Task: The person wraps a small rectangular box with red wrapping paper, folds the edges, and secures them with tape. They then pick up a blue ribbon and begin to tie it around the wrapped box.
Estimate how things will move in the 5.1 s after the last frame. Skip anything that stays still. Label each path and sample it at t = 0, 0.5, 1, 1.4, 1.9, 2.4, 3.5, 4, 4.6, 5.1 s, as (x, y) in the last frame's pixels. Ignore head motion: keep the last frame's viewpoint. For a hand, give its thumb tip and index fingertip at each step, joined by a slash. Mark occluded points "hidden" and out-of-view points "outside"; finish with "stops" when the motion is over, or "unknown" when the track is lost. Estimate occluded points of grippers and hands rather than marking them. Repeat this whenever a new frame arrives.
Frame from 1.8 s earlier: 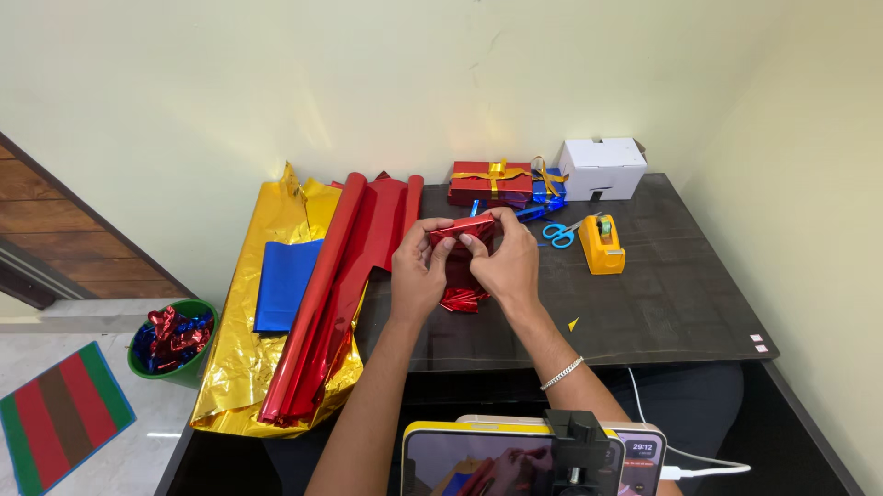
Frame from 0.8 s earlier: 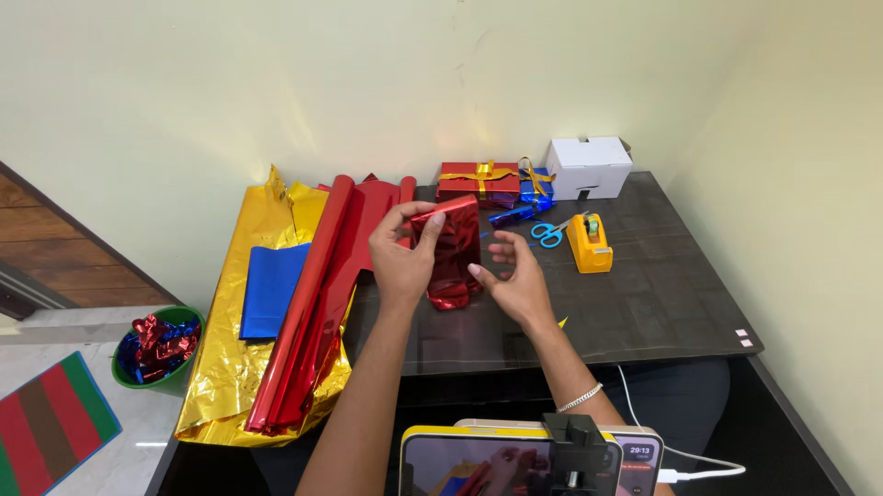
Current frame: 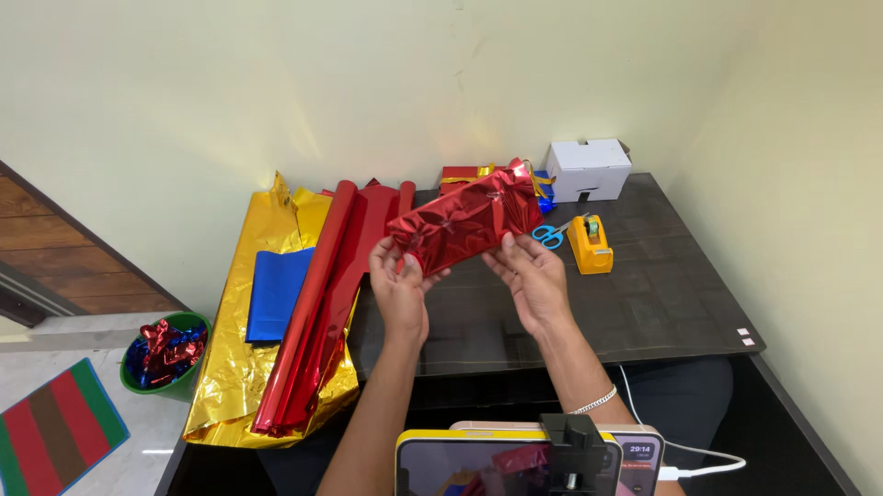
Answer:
small box wrapped in red foil paper: (464, 222) (476, 236) (464, 265) (466, 270) stops
left hand: (409, 253)/(397, 237) (439, 277)/(418, 252) (438, 230)/(444, 225) (445, 227)/(447, 226) (470, 244)/(452, 220) (474, 240)/(451, 224) (468, 236)/(453, 227) (476, 230)/(441, 216) (472, 237)/(456, 222) (470, 236)/(439, 216)
right hand: (509, 238)/(502, 236) (511, 231)/(513, 220) (482, 249)/(484, 231) (489, 240)/(490, 233) (490, 242)/(495, 227) (492, 242)/(499, 242) (485, 256)/(485, 239) (492, 255)/(483, 239) (496, 250)/(486, 235) (591, 239)/(607, 239)

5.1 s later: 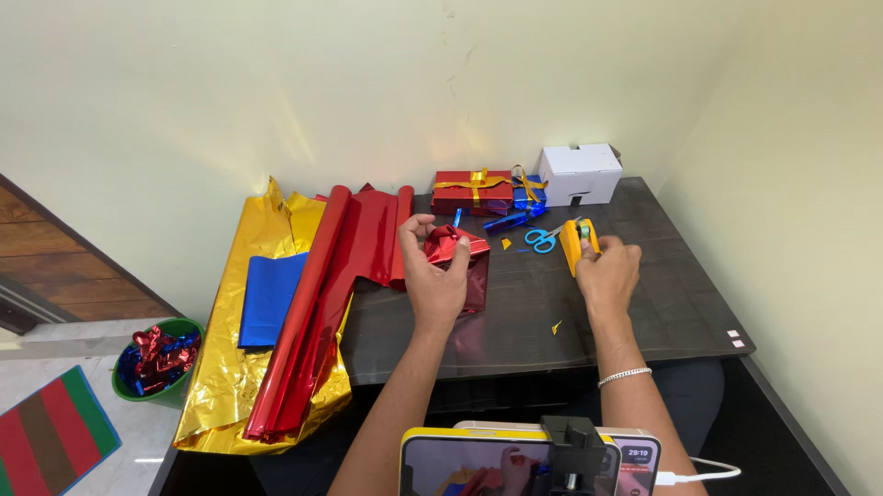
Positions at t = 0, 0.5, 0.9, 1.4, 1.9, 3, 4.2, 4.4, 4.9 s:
piece of clear tape: hidden hidden (594, 248) (592, 257) (596, 259) (482, 249) (473, 240) stops
right hand: (584, 241)/(600, 241) (591, 239)/(593, 249) (602, 237)/(597, 246) (597, 253)/(596, 254) (595, 264)/(598, 261) (485, 247)/(512, 232) (485, 276)/(481, 232) (483, 283)/(477, 235) (476, 297)/(479, 236)

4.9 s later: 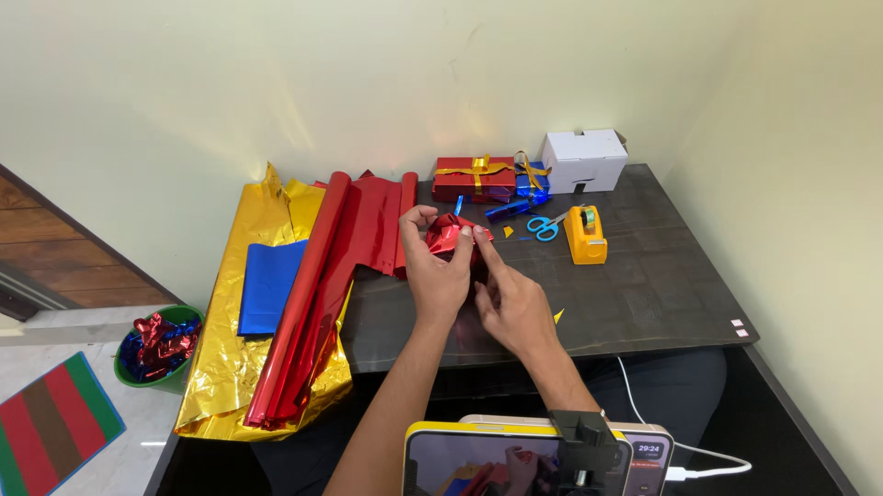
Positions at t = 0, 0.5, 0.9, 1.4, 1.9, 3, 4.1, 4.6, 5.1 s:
small box wrapped in red foil paper: (464, 260) (465, 265) (466, 265) (464, 262) (463, 263) (464, 263) (445, 276) (449, 275) (451, 280)
left hand: (467, 229)/(435, 214) (467, 231)/(434, 216) (467, 232)/(435, 215) (467, 229)/(436, 213) (467, 229)/(436, 214) (467, 231)/(434, 214) (417, 240)/(408, 225) (418, 246)/(413, 236) (417, 248)/(411, 232)
right hand: (478, 290)/(481, 228) (589, 238)/(611, 236) (586, 238)/(599, 239) (599, 231)/(598, 236) (605, 231)/(602, 239) (598, 246)/(604, 247) (463, 261)/(492, 202) (459, 251)/(473, 182) (428, 250)/(393, 198)

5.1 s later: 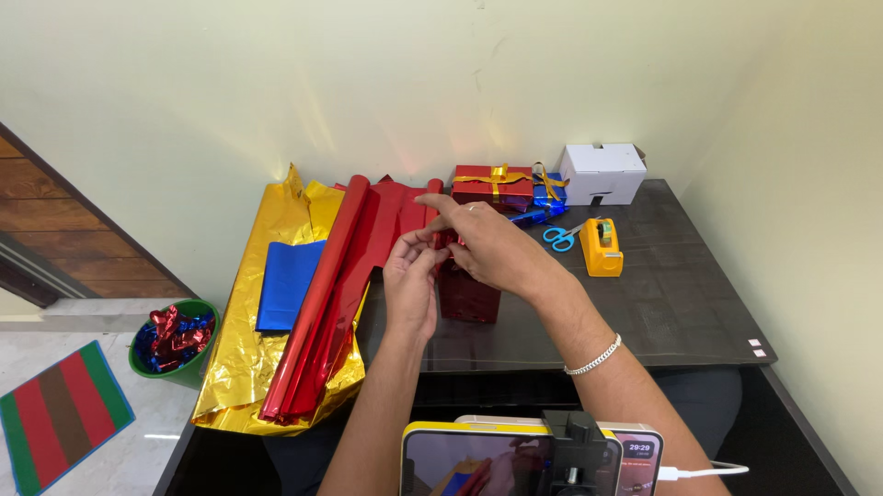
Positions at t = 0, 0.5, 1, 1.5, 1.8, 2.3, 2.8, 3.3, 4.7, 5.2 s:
small box wrapped in red foil paper: (469, 280) (469, 280) (469, 279) (469, 279) (473, 281) (476, 283) (478, 280) (481, 281) (488, 281) (488, 281)
piece of clear tape: hidden hidden hidden hidden hidden hidden (484, 260) (465, 259) (475, 269) hidden
left hand: (436, 247)/(432, 232) (446, 250)/(438, 239) (447, 251)/(442, 238) (438, 243)/(439, 235) (443, 243)/(448, 230) (450, 245)/(457, 232) (460, 251)/(458, 231) (462, 263)/(461, 235) (474, 262)/(468, 236) (471, 262)/(466, 234)
right hand: (449, 249)/(418, 197) (449, 248)/(427, 207) (458, 249)/(447, 204) (459, 260)/(455, 210) (462, 255)/(456, 222) (469, 256)/(470, 229) (483, 262)/(481, 261) (472, 265)/(468, 271) (481, 273)/(479, 279) (481, 279)/(485, 284)

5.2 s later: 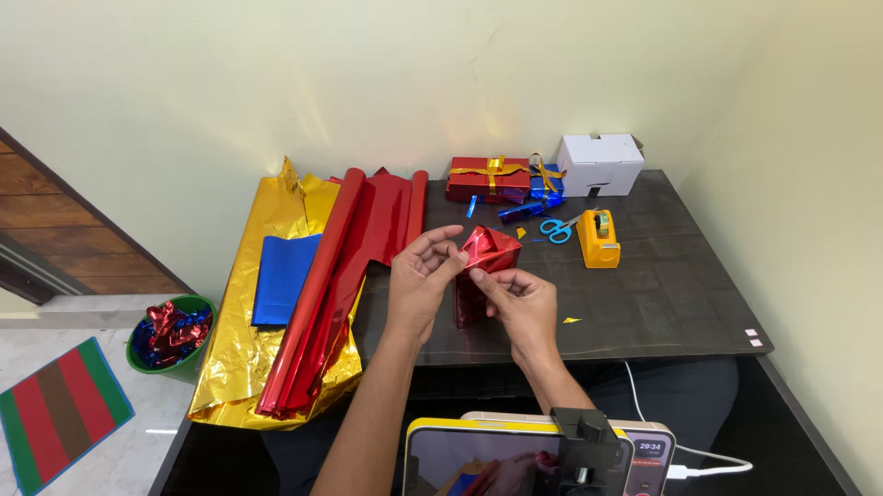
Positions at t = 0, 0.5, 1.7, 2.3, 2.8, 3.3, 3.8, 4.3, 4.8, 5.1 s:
left hand: (466, 258)/(461, 230) (463, 252)/(463, 235) (459, 244)/(460, 238) (458, 249)/(459, 241) (473, 251)/(465, 250) stops
right hand: (477, 275)/(481, 280) (518, 252)/(530, 236) (501, 243)/(497, 231) (512, 251)/(492, 238) (493, 254)/(495, 237) (575, 234)/(584, 222) (597, 235)/(614, 244) (608, 231)/(605, 242) (616, 234)/(609, 243) (611, 248)/(610, 248)

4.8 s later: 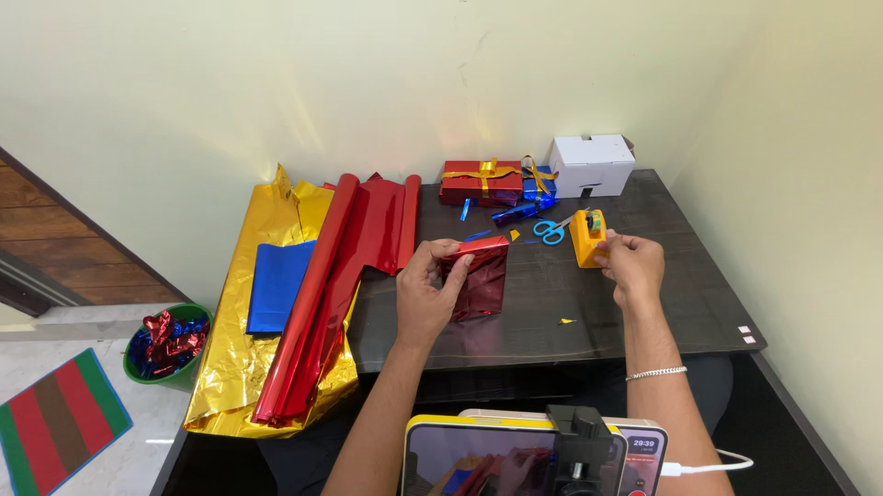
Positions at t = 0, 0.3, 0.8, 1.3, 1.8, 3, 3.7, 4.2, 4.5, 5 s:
piece of clear tape: (604, 241) (602, 249) (603, 256) (554, 250) (478, 259) hidden hidden hidden hidden hidden
left hand: (467, 260)/(458, 254) (467, 259)/(457, 254) (465, 258)/(456, 252) (466, 259)/(456, 250) (467, 260)/(458, 253) (476, 258)/(450, 240) (437, 266)/(438, 256) (460, 291)/(440, 263) (475, 297)/(448, 269) (478, 307)/(456, 281)
right hand: (609, 233)/(603, 243) (605, 248)/(605, 247) (605, 259)/(632, 252) (556, 254)/(583, 235) (479, 263)/(507, 238) (512, 273)/(524, 261) (524, 271)/(535, 262) (518, 276)/(539, 266) (515, 237)/(525, 215) (505, 227)/(513, 220)

